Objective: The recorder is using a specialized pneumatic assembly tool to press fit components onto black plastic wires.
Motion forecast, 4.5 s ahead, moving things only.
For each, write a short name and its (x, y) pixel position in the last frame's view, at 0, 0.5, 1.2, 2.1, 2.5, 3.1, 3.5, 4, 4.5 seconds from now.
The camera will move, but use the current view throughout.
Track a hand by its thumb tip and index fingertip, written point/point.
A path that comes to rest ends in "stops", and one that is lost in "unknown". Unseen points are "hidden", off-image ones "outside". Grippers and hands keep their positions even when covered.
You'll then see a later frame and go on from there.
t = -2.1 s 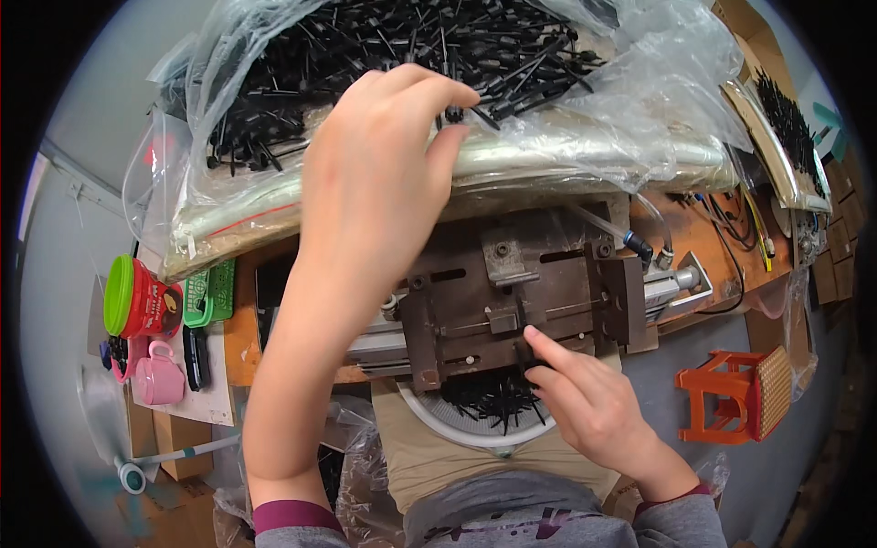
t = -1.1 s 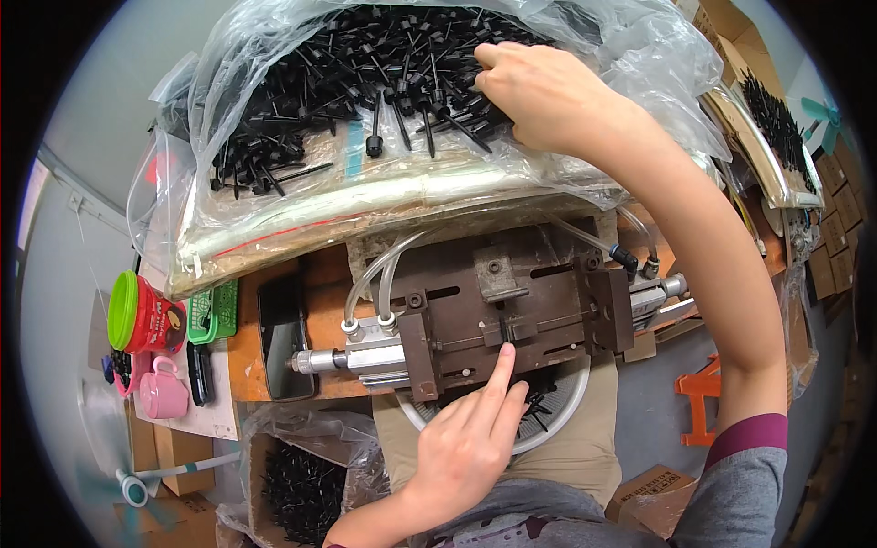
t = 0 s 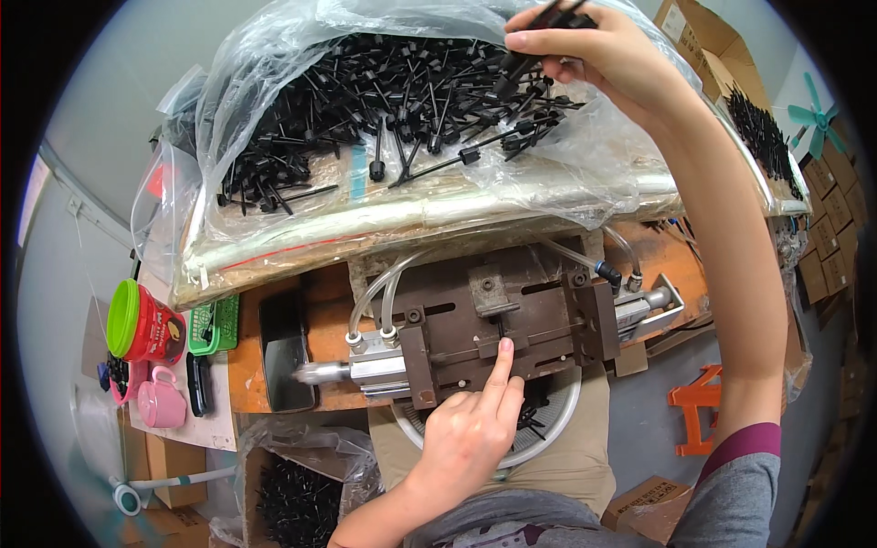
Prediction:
bunch of black plastic stems: (537, 41) (536, 378) (605, 375) (570, 403) (595, 381) (626, 361) (593, 372) (640, 351) (608, 377)
black plastic stem with cap: hidden (510, 359) (501, 338) hidden hidden hidden hidden hidden hidden
black plastic stem with cap: hidden hidden hidden (549, 407) (529, 373) (504, 340) (506, 360) hidden hidden
black plastic stem with cap: hidden hidden hidden hidden hidden hidden (543, 421) (495, 356) (502, 341)
left hand: (511, 407)/(509, 389) (515, 432)/(508, 394) (515, 408)/(511, 385) (544, 481)/(552, 450) (517, 446)/(532, 418) (506, 419)/(509, 390) (532, 464)/(553, 437) (499, 424)/(514, 397) (506, 413)/(511, 386)
right hand: (520, 48)/(512, 42) (508, 421)/(497, 395) (570, 385)/(582, 370) (539, 426)/(538, 418) (571, 391)/(570, 380) (604, 369)/(616, 350) (577, 386)/(578, 371) (621, 354)/(639, 332) (586, 399)/(584, 377)

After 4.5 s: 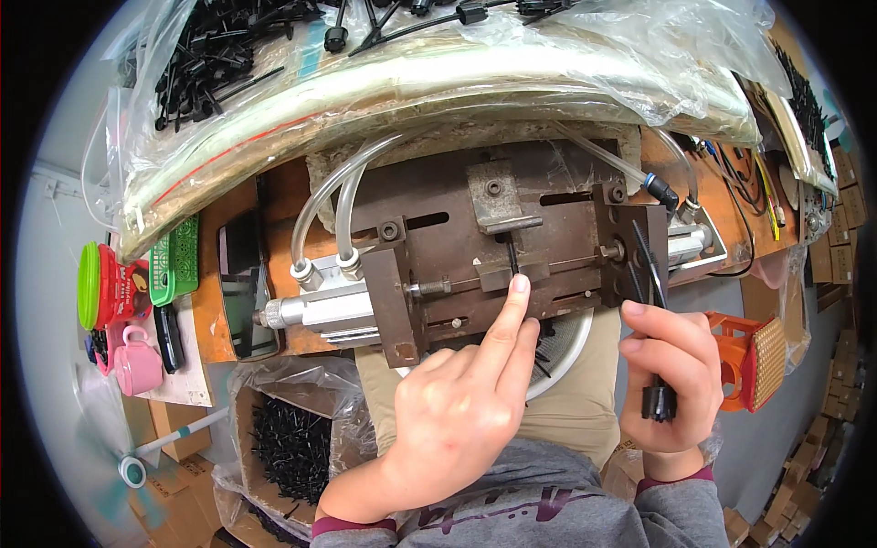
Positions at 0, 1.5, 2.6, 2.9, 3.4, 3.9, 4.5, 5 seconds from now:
bunch of black plastic stems: (655, 336) (669, 264) hidden hidden hidden hidden hidden hidden
black plastic stem with cap: hidden hidden (523, 298) (509, 279) hidden hidden hidden hidden
black plastic stem with cap: (440, 21) (440, 21) (477, 12) (484, 94) (488, 281) (511, 271) (517, 272) hidden
bunch of black plastic stems: hidden hidden hidden hidden outside (525, 11) outside (601, 306)
left hand: (514, 363)/(523, 330) (532, 391)/(549, 355) (471, 23)/outside (440, 18)/outside (507, 364)/(517, 298) (525, 359)/(523, 337) (550, 370)/(544, 320) (557, 369)/(532, 258)
right hand: (620, 358)/(628, 336) (593, 332)/(602, 304) (545, 369)/(545, 343) (534, 364)/(528, 335) (591, 177)/(605, 153) (552, 13)/(536, 2) unknown

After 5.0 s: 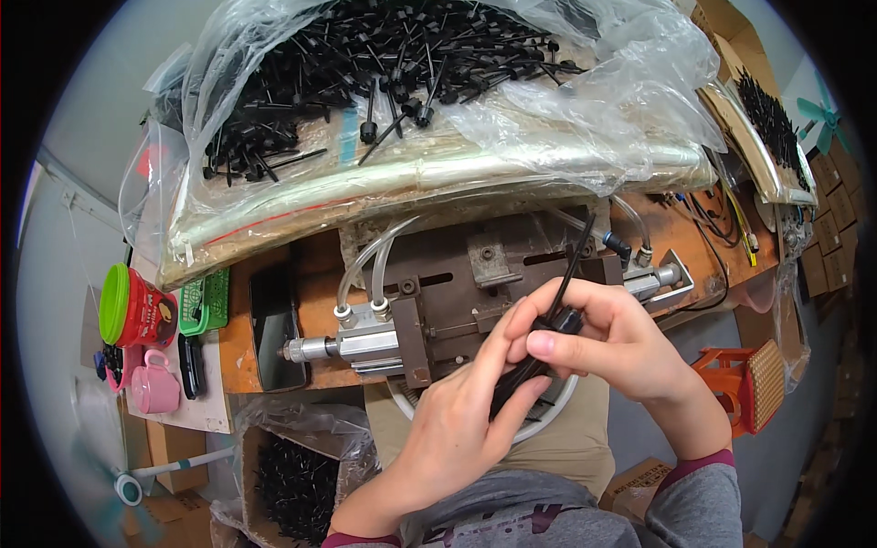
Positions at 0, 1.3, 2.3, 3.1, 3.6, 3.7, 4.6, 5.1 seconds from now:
bunch of black plastic stems: (555, 329) (548, 363) hidden hidden hidden hidden hidden hidden
black plastic stem with cap: hidden (528, 341) (499, 310) hidden hidden hidden hidden hidden
black plastic stem with cap: hidden (595, 344) (646, 322) (507, 321) (503, 312) (502, 311) hidden hidden
black plastic stem with cap: hidden hidden hidden hidden hidden hidden (482, 430) (531, 378)
left hand: (538, 389)/(513, 304) (534, 402)/(543, 371) (498, 385)/(500, 365) (478, 469)/(496, 444) (464, 402)/(455, 395) (462, 403)/(455, 394) (477, 420)/(477, 418) (481, 443)/(496, 433)
right hand: (528, 336)/(509, 324) (569, 348)/(526, 334) (641, 378)/(663, 322) (534, 385)/(530, 369) (528, 380)/(525, 367) (528, 380)/(525, 366) (524, 449)/(522, 428) (535, 434)/(529, 411)

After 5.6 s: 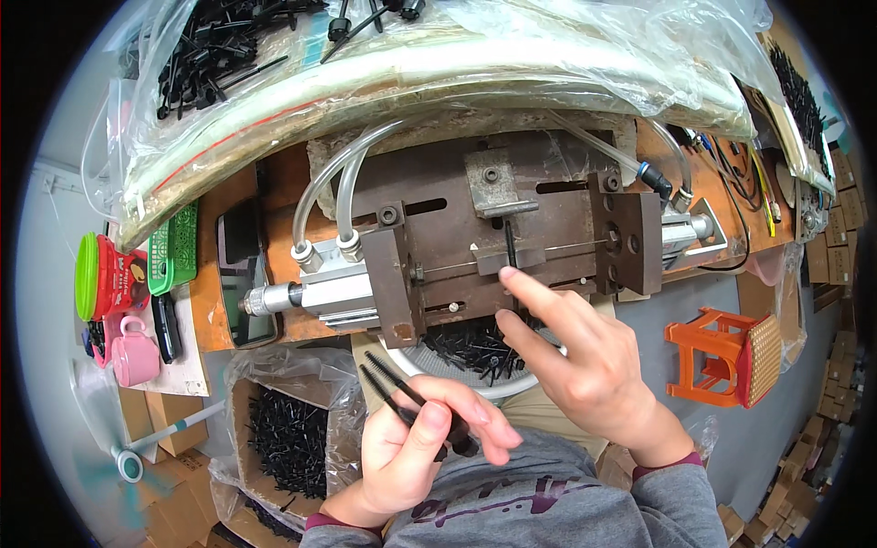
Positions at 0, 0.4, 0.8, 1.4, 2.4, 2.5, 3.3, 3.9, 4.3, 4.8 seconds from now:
bunch of black plastic stems: (418, 408) (408, 388) (458, 374) (374, 409) hidden hidden hidden hidden hidden hidden
black plastic stem with cap: hidden hidden (469, 348) (512, 254) hidden hidden hidden hidden hidden hidden
black plastic stem with cap: hidden hidden hidden hidden (382, 384) (427, 347) (518, 257) (514, 245) hidden hidden
black plastic stem with cap: hidden hidden hidden hidden hidden hidden outside outside (494, 190) (513, 251)
left hand: (430, 409)/(478, 416) (399, 389)/(462, 390) (489, 383)/(536, 345) (364, 388)/(428, 349) (467, 403)/(459, 299) (493, 397)/(445, 267) (525, 345)/(528, 322) (535, 348)/(531, 313) (560, 273)/(556, 231) (526, 347)/(528, 320)
right hand: (530, 348)/(526, 320) (535, 344)/(523, 312) (521, 444)/(503, 418) (540, 345)/(536, 325) (534, 342)/(537, 329) (540, 337)/(538, 329) outside outside (528, 217)/(491, 186) outside

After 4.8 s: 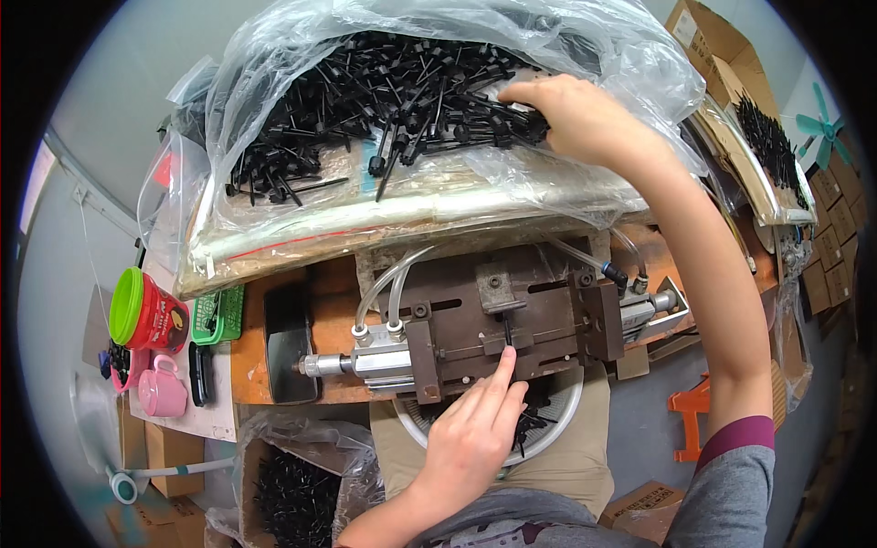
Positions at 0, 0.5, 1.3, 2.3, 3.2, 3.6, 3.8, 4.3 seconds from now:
bunch of black plastic stems: (532, 123) (546, 104) (528, 339) (614, 372) (618, 362) hidden hidden hidden
black plastic stem with cap: hidden hidden hidden (533, 406) (507, 333) (512, 362) hidden hidden
black plastic stem with cap: hidden hidden hidden (586, 388) (593, 371) (550, 383) (508, 344) (508, 346)
black plastic stem with cap: hidden hidden hidden (633, 327) (639, 332) (615, 341) (611, 344) (556, 389)
left hand: (520, 408)/(520, 386) (517, 401)/(516, 382) (536, 413)/(514, 360) (531, 423)/(538, 378) (514, 405)/(516, 380) (541, 452)/(549, 419) (513, 413)/(517, 389) (539, 421)/(545, 390)
right hand: (550, 117)/(511, 98) (535, 122)/(538, 99) (542, 374)/(541, 339) (601, 396)/(606, 375) (610, 379)/(616, 359) (592, 379)/(588, 323) (586, 378)/(584, 324) (549, 414)/(572, 327)

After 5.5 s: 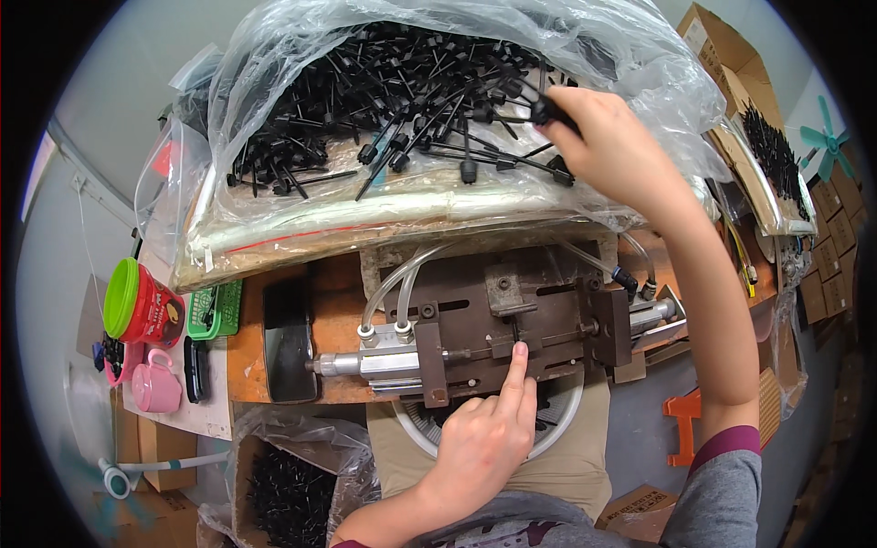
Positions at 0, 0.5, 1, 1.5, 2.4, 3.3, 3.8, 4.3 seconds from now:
bunch of black plastic stems: (545, 110) (565, 138) (540, 202) (641, 278) (616, 382) (613, 351) (629, 390) (646, 365)
black plastic stem with cap: hidden hidden (548, 227) (516, 350) (517, 367) hidden hidden hidden
black plastic stem with cap: hidden hidden hidden hidden (539, 379) (515, 382) hidden hidden
black plastic stem with cap: hidden hidden hidden hidden hidden (544, 391) (512, 342) hidden
black plastic stem with cap: hidden hidden hidden hidden hidden hidden (601, 404) (515, 349)
left hand: (508, 414)/(520, 382) (514, 340)/(506, 289) (552, 256)/(520, 216) (528, 422)/(526, 403) (537, 444)/(543, 413) (546, 455)/(551, 421) (526, 414)/(532, 389) (525, 421)/(528, 401)
right hand: (544, 125)/(552, 118) (577, 154)/(564, 131) (559, 226)/(553, 199) (625, 294)/(619, 275) (599, 362)/(600, 337) (586, 366)/(584, 336) (640, 351)/(619, 386) (635, 350)/(596, 382)

